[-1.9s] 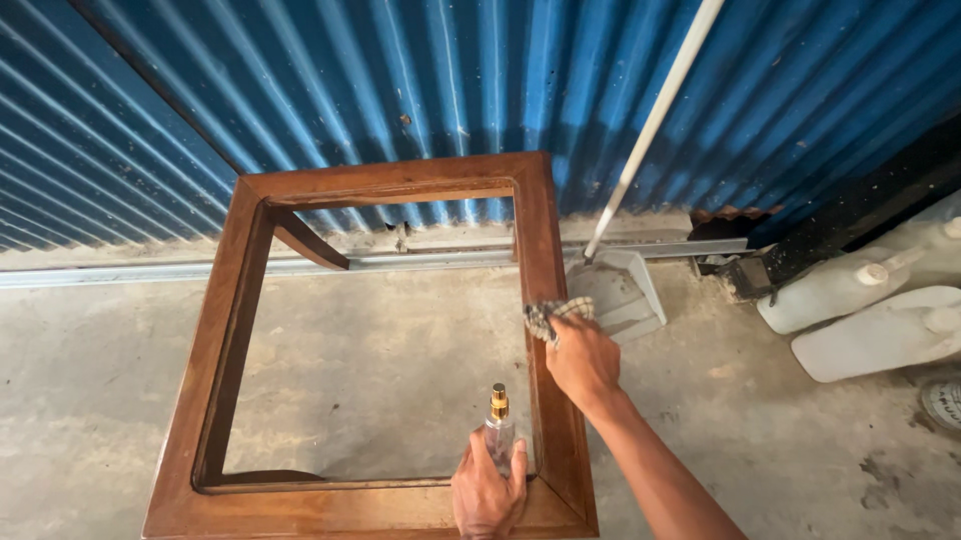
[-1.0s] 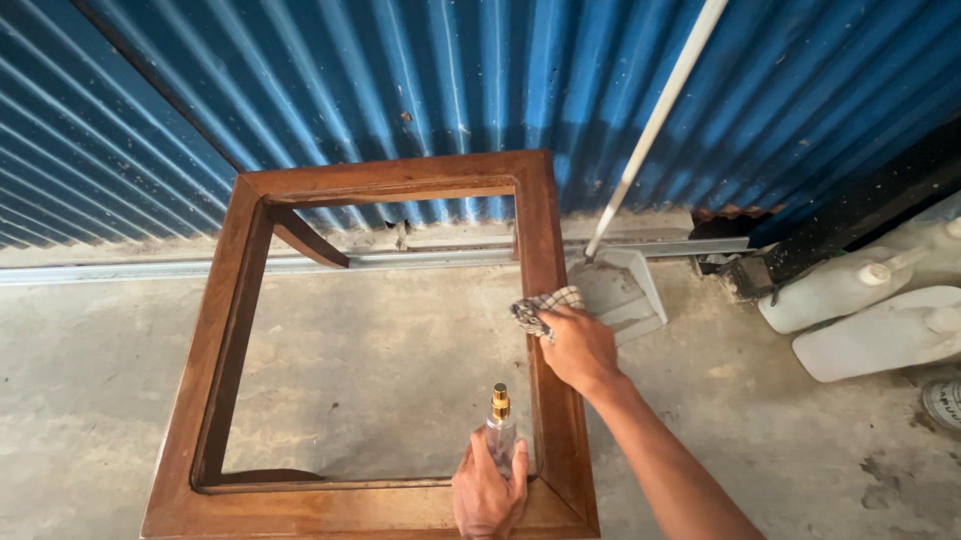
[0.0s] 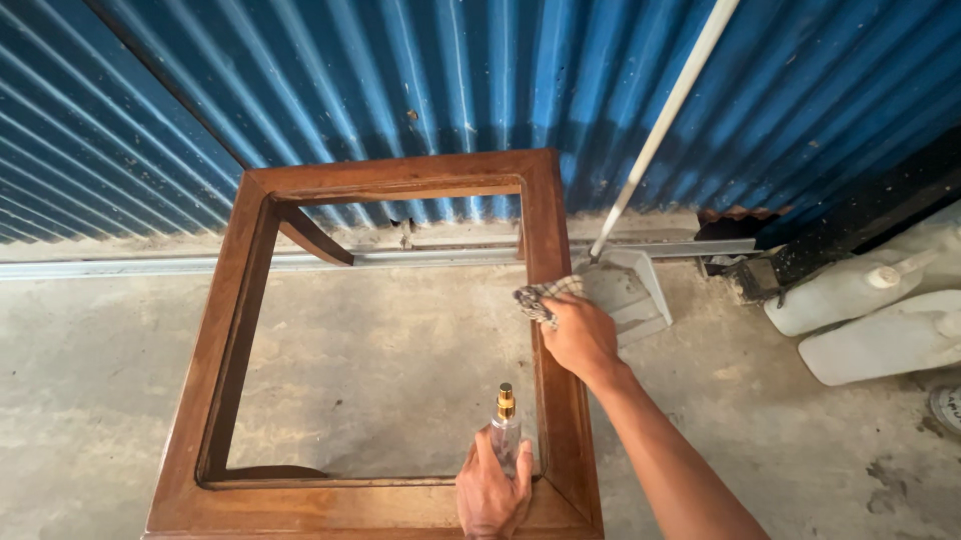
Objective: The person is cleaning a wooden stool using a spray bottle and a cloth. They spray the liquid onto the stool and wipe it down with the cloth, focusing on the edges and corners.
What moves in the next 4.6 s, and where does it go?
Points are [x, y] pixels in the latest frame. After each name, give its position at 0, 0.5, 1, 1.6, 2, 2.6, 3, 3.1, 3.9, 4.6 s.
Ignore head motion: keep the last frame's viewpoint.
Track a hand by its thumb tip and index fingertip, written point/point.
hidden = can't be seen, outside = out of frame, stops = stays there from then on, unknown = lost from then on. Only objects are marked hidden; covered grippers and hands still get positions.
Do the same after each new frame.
checkered cloth: [547, 295] [544, 288] [542, 288] [541, 296] [543, 302] [548, 339] [547, 329] [544, 343] [555, 353] [559, 403]
right hand: [544, 322]/[542, 300] [543, 317]/[538, 294] [539, 315]/[533, 294] [542, 325]/[535, 304] [544, 333]/[537, 313] [551, 372]/[544, 346] [542, 358]/[538, 336] [546, 378]/[539, 353] [557, 386]/[552, 358] [568, 440]/[556, 408]

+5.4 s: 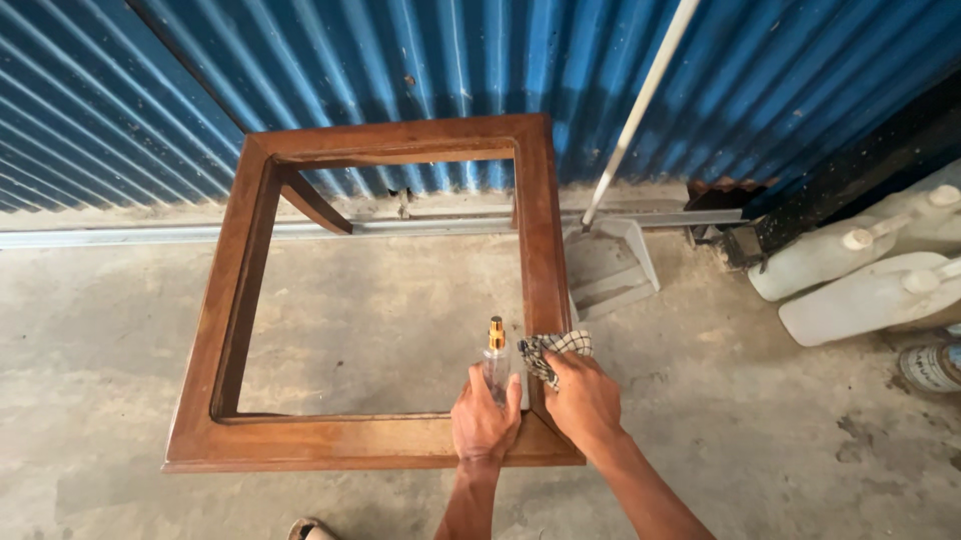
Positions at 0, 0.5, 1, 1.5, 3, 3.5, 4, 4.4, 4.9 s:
checkered cloth: [553, 351] [552, 368] [554, 383] [555, 393] [546, 368] [541, 353] [539, 335] [545, 315] [547, 306]
right hand: [549, 382]/[546, 353] [550, 401]/[546, 373] [551, 417]/[546, 388] [554, 435]/[547, 401] [544, 399]/[537, 373] [540, 386]/[533, 358] [539, 372]/[533, 343] [539, 341]/[540, 319] [542, 335]/[543, 311]

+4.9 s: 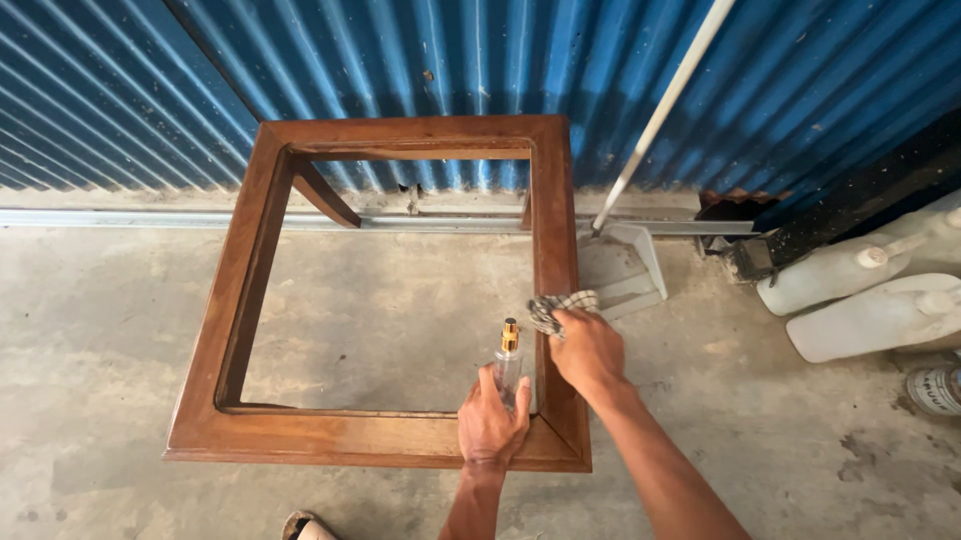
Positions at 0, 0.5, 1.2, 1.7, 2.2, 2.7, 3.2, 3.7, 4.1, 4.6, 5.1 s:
clear spray bottle with gold nozzle: [509, 366] [509, 365] [509, 365] [508, 366] [516, 368] [510, 391] [496, 420] [494, 394] [517, 363] [529, 354] [518, 337]
checkered cloth: [560, 309] [558, 311] [552, 311] [550, 306] [558, 333] [551, 366] [555, 368] [557, 349] [572, 335] [571, 334] [588, 316]
left hand: [526, 381]/[501, 369] [525, 380]/[501, 370] [528, 380]/[500, 366] [527, 379]/[500, 365] [534, 382]/[509, 362] [524, 408]/[497, 326] [508, 400]/[508, 336] [517, 379]/[506, 315] [530, 360]/[533, 307] [535, 358]/[540, 301] [527, 340]/[504, 287]
right hand: [553, 338]/[555, 314] [552, 338]/[553, 315] [550, 343]/[546, 318] [551, 336]/[546, 311] [561, 330]/[551, 312] [550, 361]/[539, 347] [561, 363]/[545, 347] [569, 347]/[552, 336] [584, 327]/[574, 322] [581, 326]/[571, 318] [597, 310]/[585, 303]

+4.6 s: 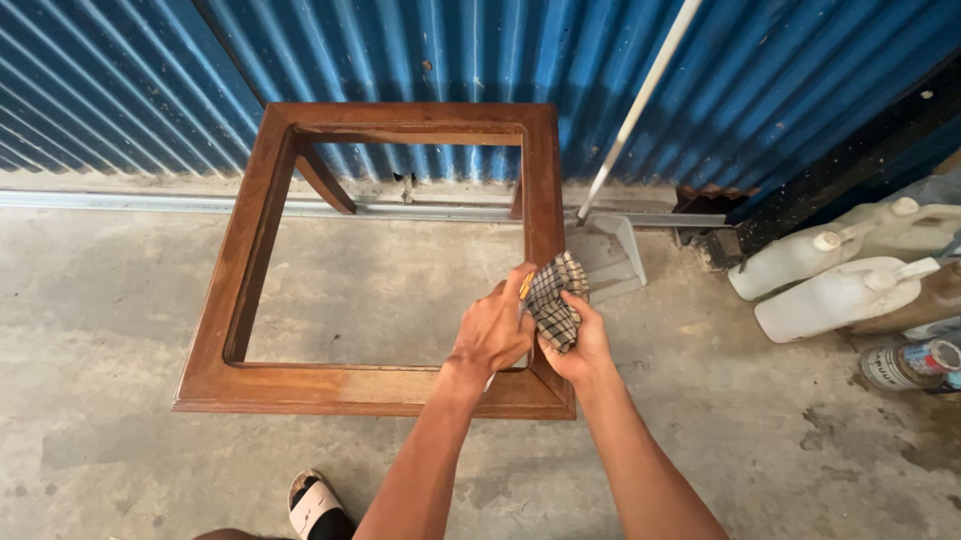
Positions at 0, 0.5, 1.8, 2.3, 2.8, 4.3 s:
clear spray bottle with gold nozzle: [517, 312] [507, 294] [516, 260] [517, 263] [505, 217] [503, 232]
checkered cloth: [556, 300] [571, 284] [522, 132] [521, 143] [522, 161] [528, 138]
left hand: [523, 316]/[527, 263] [515, 299]/[494, 248] [520, 272]/[501, 243] [522, 275]/[500, 246] [516, 223]/[488, 206] [514, 236]/[484, 222]
right hand: [565, 293]/[555, 286] [579, 278]/[568, 273] [518, 152]/[518, 139] [519, 161]/[518, 147] [527, 179]/[527, 166] [528, 156]/[531, 142]

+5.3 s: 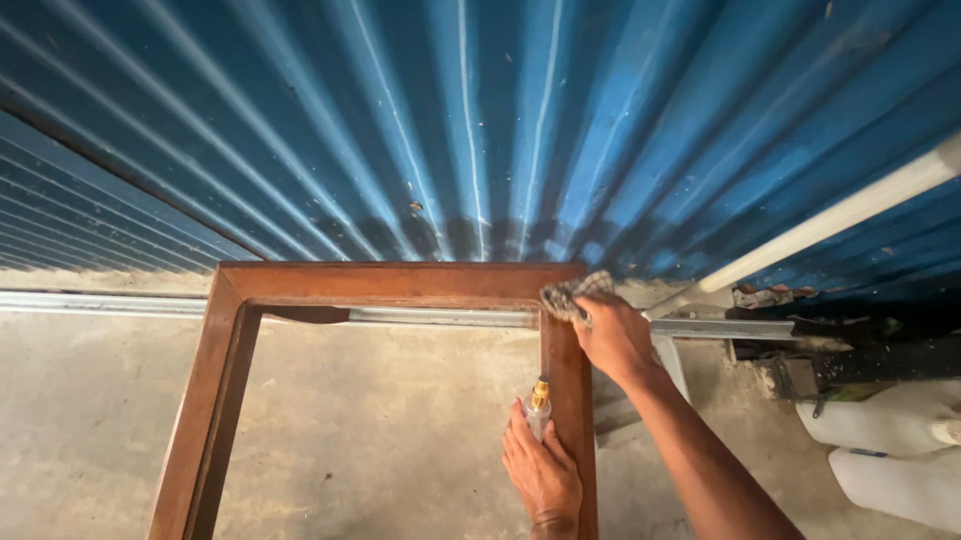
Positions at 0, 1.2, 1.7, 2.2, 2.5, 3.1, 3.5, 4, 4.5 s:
checkered cloth: [574, 294] [557, 335] [554, 331] [556, 321] [557, 296] [553, 287] [556, 268] [562, 320] [565, 341]
right hand: [577, 321]/[576, 298] [559, 369]/[553, 341] [554, 360]/[551, 334] [557, 351]/[554, 329] [555, 325]/[555, 306] [554, 319]/[553, 295] [554, 294]/[555, 273] [562, 346]/[563, 324] [564, 372]/[564, 346]

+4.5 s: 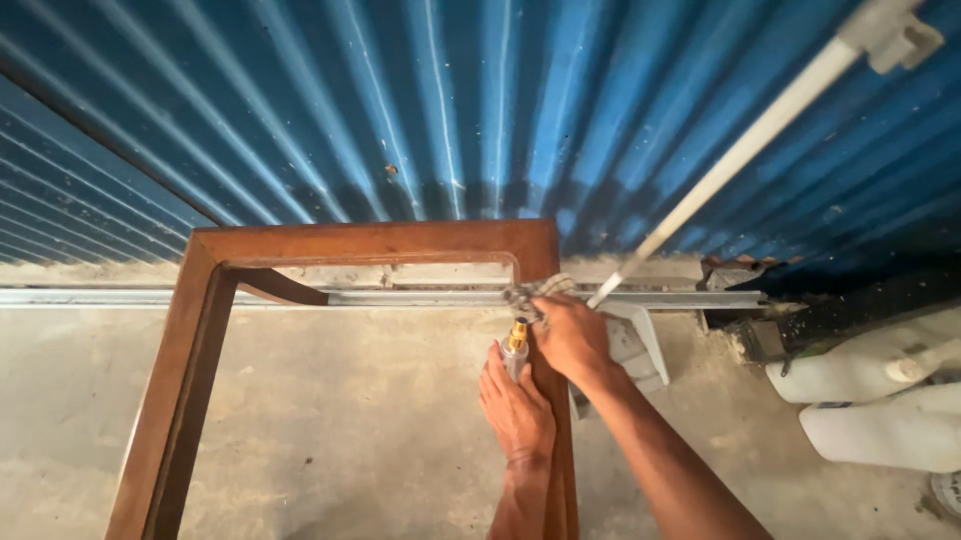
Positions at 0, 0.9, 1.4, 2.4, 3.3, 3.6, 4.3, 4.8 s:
clear spray bottle with gold nozzle: [514, 357] [512, 422] [519, 414] [518, 410] [516, 412] [517, 410] [519, 414] [508, 467]
checkered cloth: [536, 295] [537, 306] [535, 307] [533, 335] [539, 321] [550, 348] [556, 372] [545, 389]
left hand: [527, 367]/[492, 343] [530, 435]/[487, 409] [534, 428]/[494, 399] [532, 425]/[491, 397] [532, 424]/[491, 397] [532, 425]/[492, 396] [534, 423]/[492, 399] [533, 479]/[485, 446]
right hand: [536, 325]/[535, 301] [536, 332]/[533, 310] [538, 335]/[533, 311] [537, 372]/[530, 345] [540, 352]/[534, 330] [555, 379]/[549, 352] [552, 401]/[545, 375] [548, 418]/[543, 392]

